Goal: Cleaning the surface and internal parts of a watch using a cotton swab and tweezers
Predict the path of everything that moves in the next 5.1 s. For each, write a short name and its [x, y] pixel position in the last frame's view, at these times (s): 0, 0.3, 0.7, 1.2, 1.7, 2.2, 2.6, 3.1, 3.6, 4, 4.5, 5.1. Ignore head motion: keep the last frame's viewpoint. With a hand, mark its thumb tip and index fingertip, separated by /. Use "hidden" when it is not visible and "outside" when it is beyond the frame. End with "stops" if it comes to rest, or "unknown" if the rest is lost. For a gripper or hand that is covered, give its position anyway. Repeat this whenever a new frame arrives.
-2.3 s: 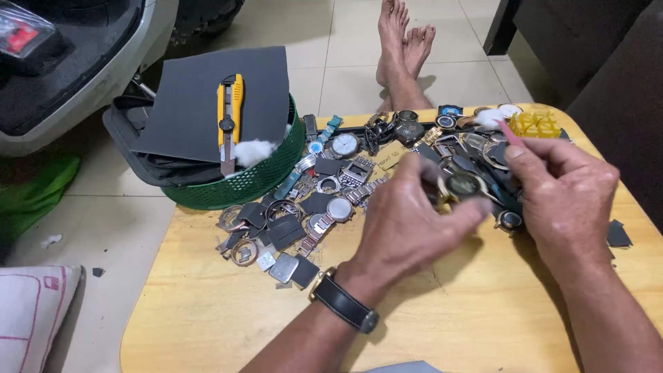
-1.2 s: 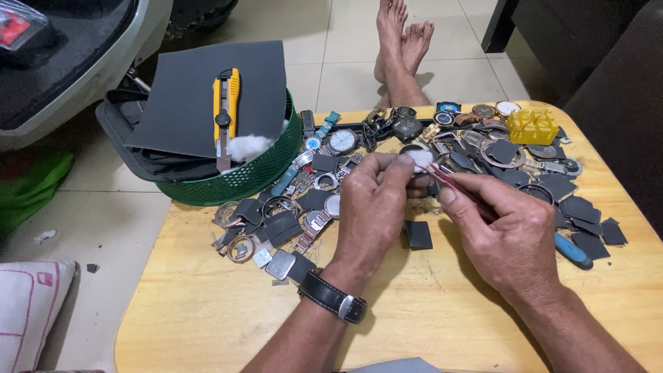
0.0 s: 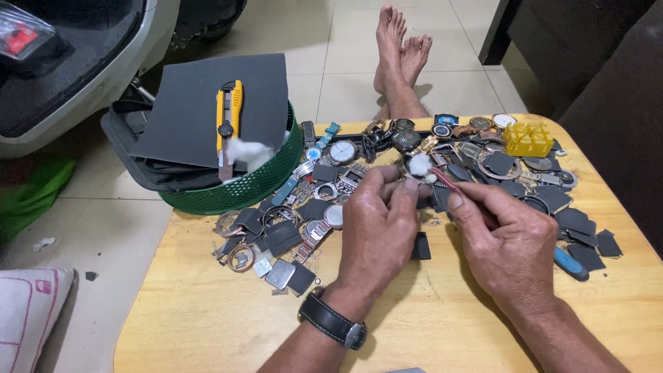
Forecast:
red tweezers: [448, 183] [443, 182] [446, 195] [439, 195] [436, 182] [446, 185] [439, 190] [435, 186] [442, 179] [446, 183] [436, 192] [443, 182]
small white cotton wad: [418, 165] [414, 165] [409, 173] [408, 174] [413, 162] [422, 165] [413, 171] [411, 165] [419, 160] [422, 163] [409, 174] [419, 163]
left hand: [412, 187]/[412, 171] [413, 195]/[417, 182] [400, 179]/[406, 174] [398, 179]/[407, 180] [406, 190]/[414, 179] [407, 189]/[410, 174] [404, 189]/[409, 170] [401, 189]/[409, 171] [396, 187]/[396, 166] [398, 187]/[397, 166] [401, 189]/[407, 172] [402, 189]/[406, 171]
right hand: [455, 204]/[455, 186] [452, 203]/[450, 184] [447, 213]/[444, 191] [446, 216]/[441, 195] [444, 202]/[441, 183] [452, 204]/[453, 185] [448, 213]/[443, 197] [439, 206]/[436, 190] [449, 199]/[447, 185] [453, 202]/[451, 185] [442, 211]/[437, 198] [448, 200]/[447, 185]

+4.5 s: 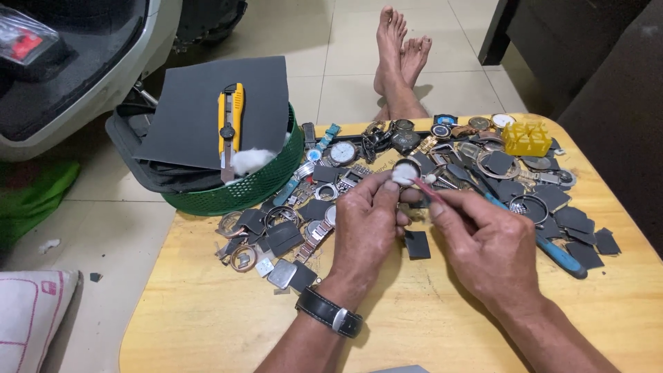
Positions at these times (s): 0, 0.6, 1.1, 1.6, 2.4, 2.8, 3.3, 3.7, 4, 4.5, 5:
red tweezers: [431, 193] [438, 183] [442, 187] [439, 194] [436, 196] [437, 195] [442, 205] [436, 201] stops
small white cotton wad: [404, 175] [414, 164] [417, 167] [414, 174] [411, 177] stops
left hand: [396, 191]/[402, 174] [397, 191]/[402, 173] [406, 193]/[412, 179] [402, 191]/[406, 171] [399, 193]/[401, 173] [393, 179]/[412, 187] [399, 182]/[400, 183] [400, 180]/[405, 182] [401, 188]/[406, 178] stops
right hand: [437, 211]/[433, 198] [443, 200]/[442, 186] [448, 206]/[449, 189] [446, 214]/[443, 199] [445, 211]/[442, 195] [443, 214]/[441, 197] [447, 222]/[448, 198] [443, 219]/[439, 199] stops

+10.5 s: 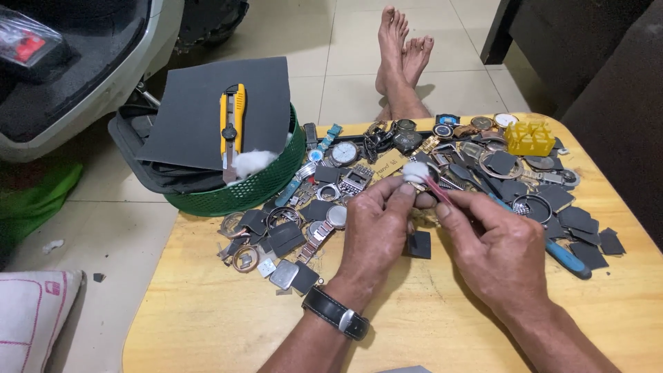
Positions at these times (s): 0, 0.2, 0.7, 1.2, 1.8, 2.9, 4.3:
red tweezers: [439, 193] [450, 186] [439, 195] [452, 185] [437, 194] [442, 196] [442, 198]
small white cotton wad: [415, 171] [429, 165] [415, 175] [431, 163] [414, 172] [415, 177] [416, 180]
left hand: [410, 192]/[421, 185] [402, 189]/[407, 175] [410, 193]/[414, 178] [409, 194]/[417, 179] [399, 184]/[414, 180] [400, 185]/[410, 175] [405, 191]/[407, 177]
right hand: [444, 214]/[443, 194] [453, 205]/[456, 189] [445, 217]/[443, 198] [455, 202]/[458, 187] [442, 215]/[441, 197] [450, 216]/[446, 198] [451, 219]/[448, 204]

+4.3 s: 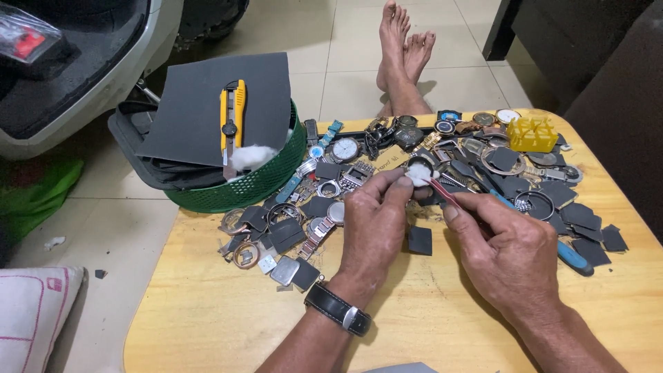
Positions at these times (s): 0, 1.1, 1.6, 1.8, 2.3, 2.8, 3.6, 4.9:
red tweezers: [444, 193] [453, 183] [444, 190] [452, 184] [458, 181] [455, 181] [445, 194] [443, 198]
small white cotton wad: [418, 175] [430, 160] [420, 169] [429, 161] [434, 158] [433, 158] [421, 171] [418, 178]
right hand: [453, 214]/[450, 199] [461, 201]/[462, 186] [451, 209]/[447, 192] [457, 199]/[457, 185] [463, 199]/[465, 182] [462, 197]/[461, 182] [452, 217]/[452, 193] [454, 217]/[450, 198]

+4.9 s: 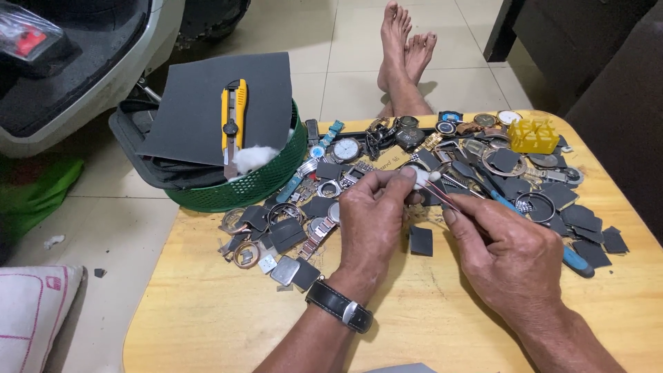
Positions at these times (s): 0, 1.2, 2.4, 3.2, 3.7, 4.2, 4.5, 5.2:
gold metal wristwatch: [413, 174] [418, 168] [419, 171] [424, 166] [423, 169] [429, 170] [431, 172] [419, 169]
red tweezers: [443, 198] [444, 190] [441, 185] [457, 179] [447, 184] [457, 178] [459, 183] [446, 185]
small white cotton wad: [418, 177] [420, 170] [416, 163] [434, 157] [422, 162] [434, 156] [436, 160] [421, 163]
left hand: [410, 179]/[411, 182] [404, 185]/[409, 173] [417, 193]/[413, 170] [413, 189]/[410, 167] [416, 191]/[413, 169] [415, 193]/[414, 171] [417, 193]/[418, 171] [412, 190]/[415, 168]
right hand: [454, 217]/[450, 198] [454, 212]/[453, 196] [449, 207]/[448, 189] [463, 199]/[466, 184] [452, 208]/[453, 188] [462, 199]/[465, 184] [461, 203]/[464, 186] [452, 206]/[450, 190]

